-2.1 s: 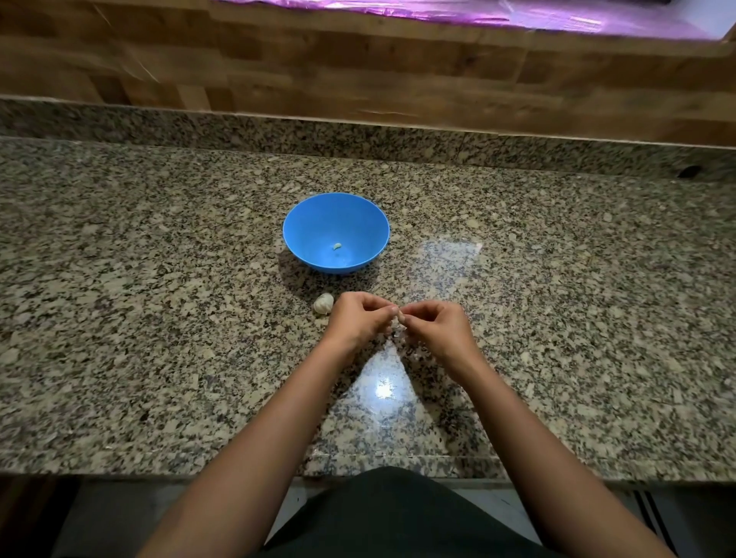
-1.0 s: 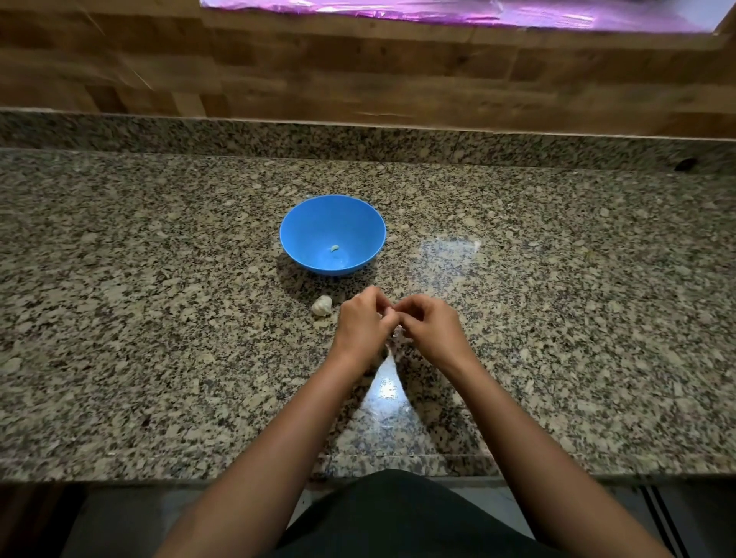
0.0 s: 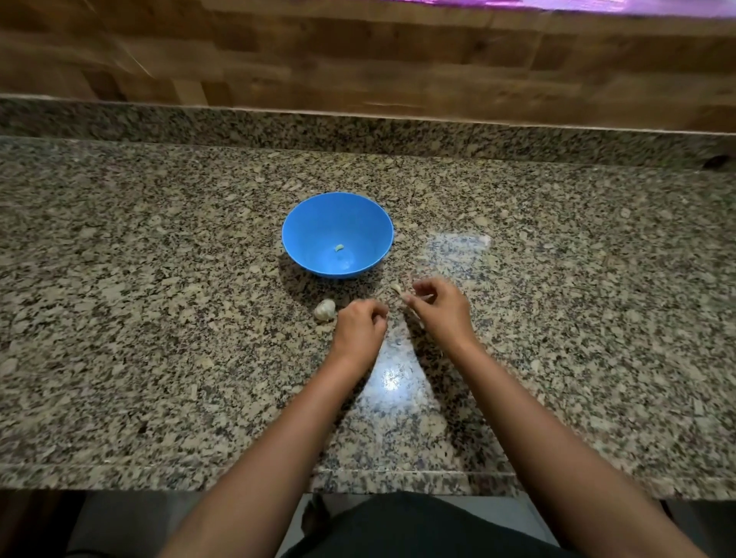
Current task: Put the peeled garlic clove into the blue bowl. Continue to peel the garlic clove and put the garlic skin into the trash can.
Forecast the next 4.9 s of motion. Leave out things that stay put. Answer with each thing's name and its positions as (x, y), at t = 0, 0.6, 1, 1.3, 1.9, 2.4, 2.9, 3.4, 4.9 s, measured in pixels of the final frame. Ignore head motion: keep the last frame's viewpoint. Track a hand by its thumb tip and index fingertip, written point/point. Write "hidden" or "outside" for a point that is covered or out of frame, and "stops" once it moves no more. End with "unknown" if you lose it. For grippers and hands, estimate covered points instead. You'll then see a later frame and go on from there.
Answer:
bunch of garlic skins: hidden hidden hidden (349, 380) outside outside outside hidden hidden
left hand: (379, 312)/(384, 306) (391, 330)/(392, 315) (410, 358)/(411, 349) (332, 375)/(334, 366) outside outside outside outside (328, 293)/(340, 289)
right hand: (404, 297)/(409, 288) (398, 341)/(411, 308) (429, 389)/(422, 376) (353, 384)/(344, 381) outside outside outside outside (393, 284)/(394, 284)

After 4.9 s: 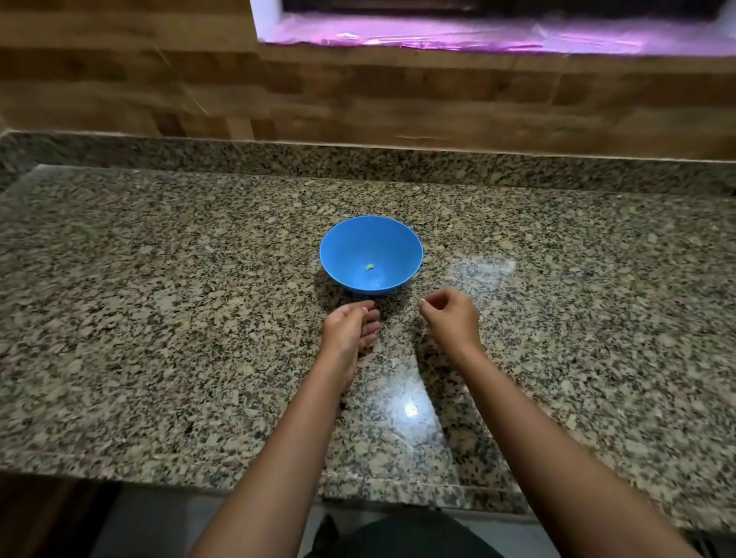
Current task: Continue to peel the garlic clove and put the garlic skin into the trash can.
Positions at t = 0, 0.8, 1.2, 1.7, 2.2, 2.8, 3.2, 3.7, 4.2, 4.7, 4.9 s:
garlic bulb: hidden (364, 322) (386, 329) (384, 329) (385, 328) (385, 328) (384, 319) (380, 322) (357, 322) stops
small garlic clove: (422, 301) (369, 285) stops
plump garlic clove: hidden hidden hidden hidden hidden hidden hidden (395, 315) (405, 333) (414, 349) (411, 343)
left hand: (361, 308)/(372, 305) (375, 324)/(366, 308) (390, 337)/(391, 317) (391, 338)/(390, 315) (392, 334)/(390, 313) (394, 332)/(392, 314) (391, 328)/(386, 303) (388, 327)/(382, 305) (401, 364)/(393, 330) (394, 349)/(396, 336) (407, 340)/(407, 338)
right hand: (422, 301)/(423, 301) (401, 300)/(397, 296) (395, 332)/(390, 327) (388, 326)/(387, 321) (388, 325)/(389, 323) (390, 327)/(398, 328) (391, 319)/(392, 321) (394, 313)/(398, 318) (424, 345)/(418, 347) (416, 349)/(414, 349) (411, 347)/(410, 343)

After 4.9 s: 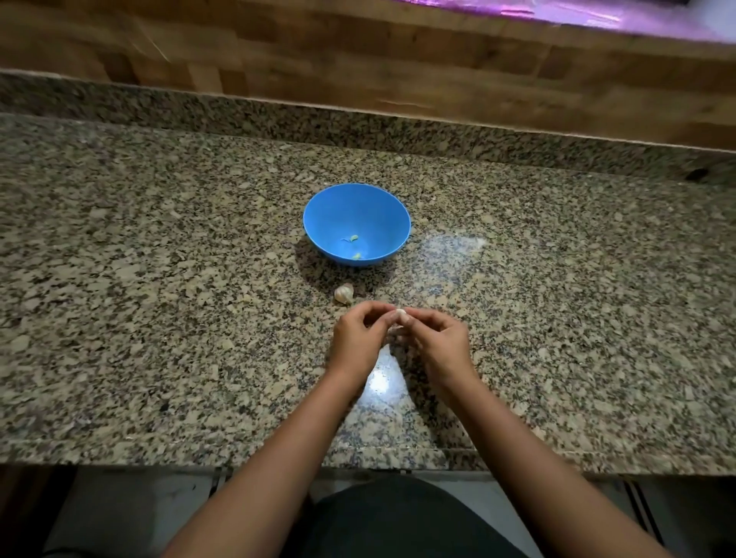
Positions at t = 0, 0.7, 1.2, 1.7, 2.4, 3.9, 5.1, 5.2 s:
plump garlic clove: (400, 314) (405, 303) (405, 312) (407, 312) (408, 308) stops
left hand: (396, 311)/(396, 309) (408, 315)/(405, 317) (400, 311)/(401, 311) (406, 308)/(405, 312) (391, 302)/(393, 303) (399, 306)/(403, 311) (399, 302)/(394, 299) (412, 303)/(406, 298)
right hand: (400, 318)/(399, 314) (409, 308)/(404, 302) (406, 317)/(402, 309) (406, 317)/(405, 312) (415, 314)/(412, 308) stops

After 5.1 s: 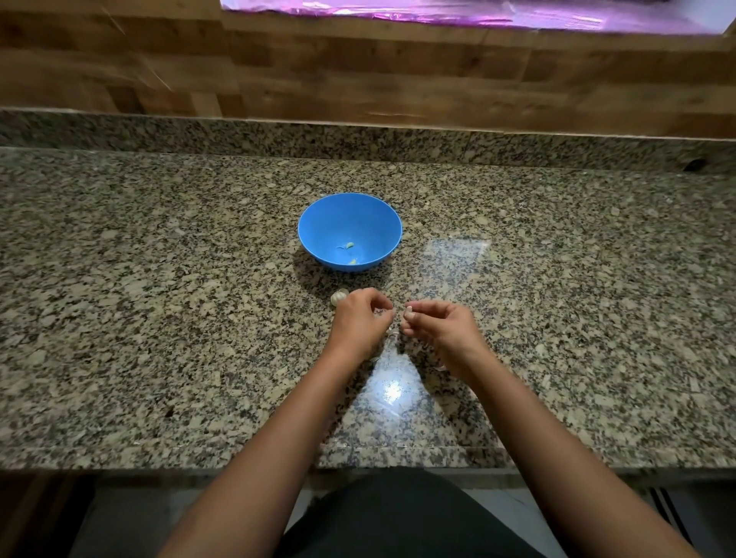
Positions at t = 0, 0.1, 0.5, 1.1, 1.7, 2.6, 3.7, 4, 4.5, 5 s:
plump garlic clove: (408, 311) (406, 310) (405, 311) (409, 303) (404, 303) (418, 300) (412, 301) (419, 299) (416, 301) (424, 297)
left hand: (392, 304)/(388, 301) (404, 304)/(399, 299) (403, 303)/(401, 301) (384, 309)/(386, 302) (402, 301)/(401, 302) (386, 317)/(386, 317) (410, 300)/(410, 300) (397, 305)/(396, 303) (414, 305)/(412, 298) (391, 305)/(390, 298)
right hand: (408, 318)/(406, 311) (406, 316)/(405, 311) (401, 312)/(400, 309) (409, 309)/(405, 302) (405, 304)/(404, 298) (419, 302)/(416, 299) (410, 301)/(409, 299) (417, 303)/(416, 297) (417, 305)/(409, 297) (425, 298)/(431, 281)

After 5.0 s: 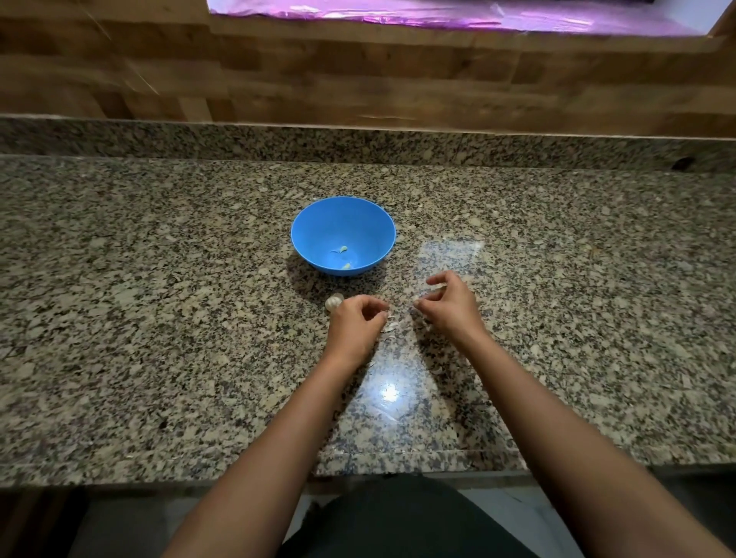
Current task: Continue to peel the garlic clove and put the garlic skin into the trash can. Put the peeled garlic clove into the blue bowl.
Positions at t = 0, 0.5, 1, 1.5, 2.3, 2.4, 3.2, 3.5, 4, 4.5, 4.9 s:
bunch of garlic skins: (393, 326) (393, 326) (385, 334) (379, 369) outside outside outside hidden hidden hidden hidden
left hand: (386, 309)/(385, 302) (370, 328)/(363, 302) (384, 346)/(379, 307) (362, 366)/(370, 351) outside outside outside outside outside (281, 256)/(285, 256) (351, 280)/(358, 282)
right hand: (420, 301)/(425, 284) (393, 386)/(426, 325) (390, 349)/(386, 325) (396, 363)/(384, 358) outside outside outside outside outside (337, 259)/(331, 253) (412, 294)/(416, 291)

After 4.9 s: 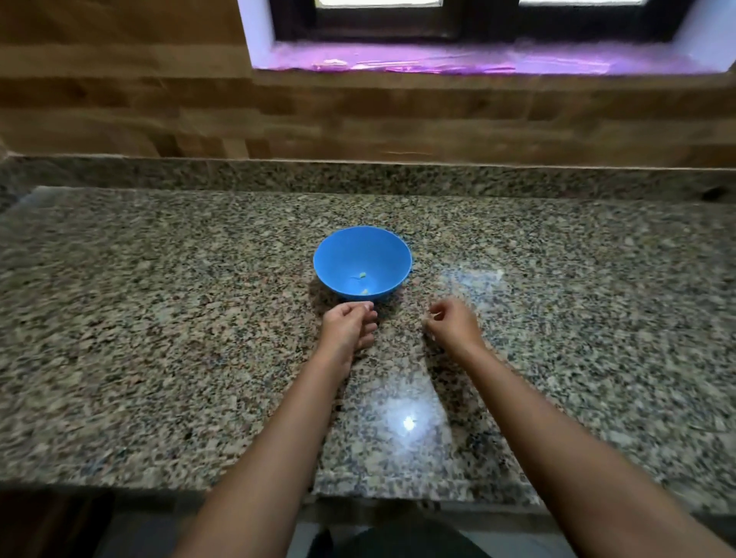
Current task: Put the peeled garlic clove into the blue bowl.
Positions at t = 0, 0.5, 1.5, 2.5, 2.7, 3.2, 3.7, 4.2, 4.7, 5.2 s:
garlic bulb: (351, 328) (351, 328) (373, 323) hidden hidden hidden hidden (334, 328) stops
plump garlic clove: hidden (392, 255) (370, 287) stops
unpeeled garlic clove: hidden hidden hidden (378, 323) (378, 325) (383, 330) (381, 322) (405, 347) (405, 359) (398, 354)
left hand: (367, 305)/(373, 307) (347, 311)/(350, 308) (377, 330)/(378, 309) (370, 313)/(365, 303) (381, 316)/(380, 314) (379, 326)/(381, 324) (378, 324)/(377, 317) (372, 344)/(365, 327) (396, 375)/(386, 358) (386, 352)/(388, 349)
right hand: (425, 320)/(430, 318) (389, 252)/(391, 251) (373, 322)/(377, 320) (383, 325)/(377, 324) (379, 325)/(373, 325) (380, 332)/(378, 333) (381, 324)/(377, 327) (402, 349)/(403, 347) (404, 358)/(404, 359) (401, 355)/(395, 354)

